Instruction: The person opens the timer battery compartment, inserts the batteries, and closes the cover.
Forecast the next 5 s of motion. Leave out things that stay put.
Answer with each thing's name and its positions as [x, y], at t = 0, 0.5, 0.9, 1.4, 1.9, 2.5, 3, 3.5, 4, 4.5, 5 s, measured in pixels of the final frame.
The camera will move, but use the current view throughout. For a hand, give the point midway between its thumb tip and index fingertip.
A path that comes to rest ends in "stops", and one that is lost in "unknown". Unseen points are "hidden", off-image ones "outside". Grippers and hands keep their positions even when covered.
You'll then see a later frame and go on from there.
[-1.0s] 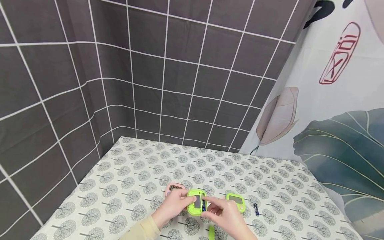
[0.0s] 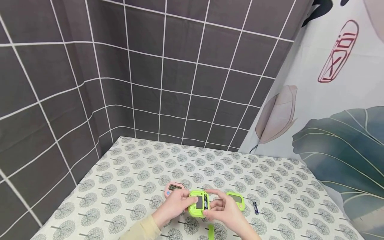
green battery cover: [211, 232] [211, 232] [211, 232] [211, 232] [211, 232] [211, 229] [212, 229] [211, 229] [211, 217] [212, 209] [209, 208]
right hand: [206, 203] [207, 203] [207, 201] [207, 203] [211, 220] [210, 228] [212, 233] [209, 232] [211, 213] [213, 204] [211, 202]

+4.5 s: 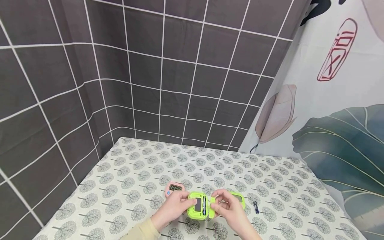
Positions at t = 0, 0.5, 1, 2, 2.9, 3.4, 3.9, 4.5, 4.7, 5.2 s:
green digital timer: [197, 205] [199, 206] [199, 208] [202, 213] [202, 209] [204, 207] stops
left hand: [200, 201] [202, 203] [203, 204] [205, 212] [206, 208] stops
right hand: [213, 203] [211, 201] [210, 203] [210, 213] [210, 210] [211, 207] [210, 207] [206, 212] [204, 215] [204, 216]

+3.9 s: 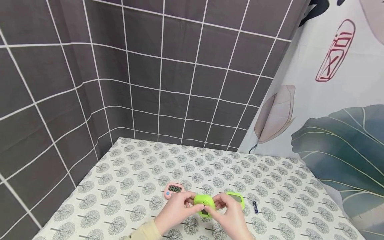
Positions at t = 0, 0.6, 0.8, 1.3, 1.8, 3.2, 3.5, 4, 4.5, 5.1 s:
green digital timer: [204, 205] [203, 207] [204, 208] [204, 207] [205, 207] [209, 199] [209, 198] stops
right hand: [210, 208] [206, 213] [204, 215] [203, 216] [208, 204] [214, 203] [213, 203] stops

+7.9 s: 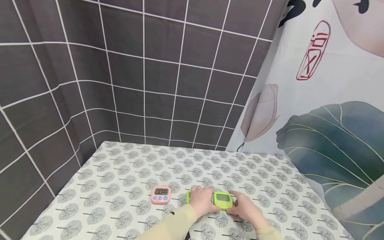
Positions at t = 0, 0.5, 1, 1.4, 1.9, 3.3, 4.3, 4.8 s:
green digital timer: [223, 200] [223, 200] [223, 197] [222, 194] [221, 193] [211, 194] [210, 195] [211, 199]
left hand: [219, 201] [222, 202] [221, 199] [221, 194] [219, 191] [213, 193] [214, 191] [214, 197]
right hand: [231, 204] [231, 204] [230, 197] [231, 191] [229, 189] [213, 202] [221, 191] [217, 204]

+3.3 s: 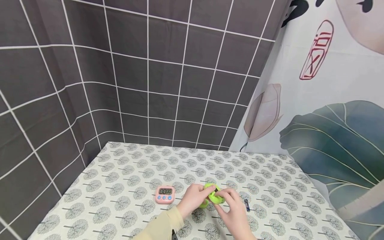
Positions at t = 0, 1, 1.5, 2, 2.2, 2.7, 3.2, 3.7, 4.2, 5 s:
small black battery: [247, 205] [247, 205] [247, 205] [247, 205] [247, 205] [247, 205] [247, 205] [247, 205] [246, 204] [239, 198]
green battery cover: hidden hidden [222, 200] [223, 200] [222, 199] [224, 216] [227, 228] stops
right hand: [217, 201] [225, 191] [221, 204] [222, 203] [224, 198] [224, 214] [228, 230] [240, 210] [248, 205] [240, 200]

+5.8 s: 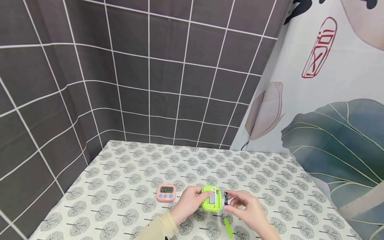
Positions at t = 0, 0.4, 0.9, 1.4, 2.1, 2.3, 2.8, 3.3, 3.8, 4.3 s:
small black battery: [226, 199] [220, 201] [218, 202] [218, 200] [220, 200] [219, 201] [220, 200] [219, 200] stops
right hand: [228, 201] [222, 204] [220, 206] [220, 200] [221, 201] [221, 202] [221, 202] [223, 198] [228, 221] [228, 227]

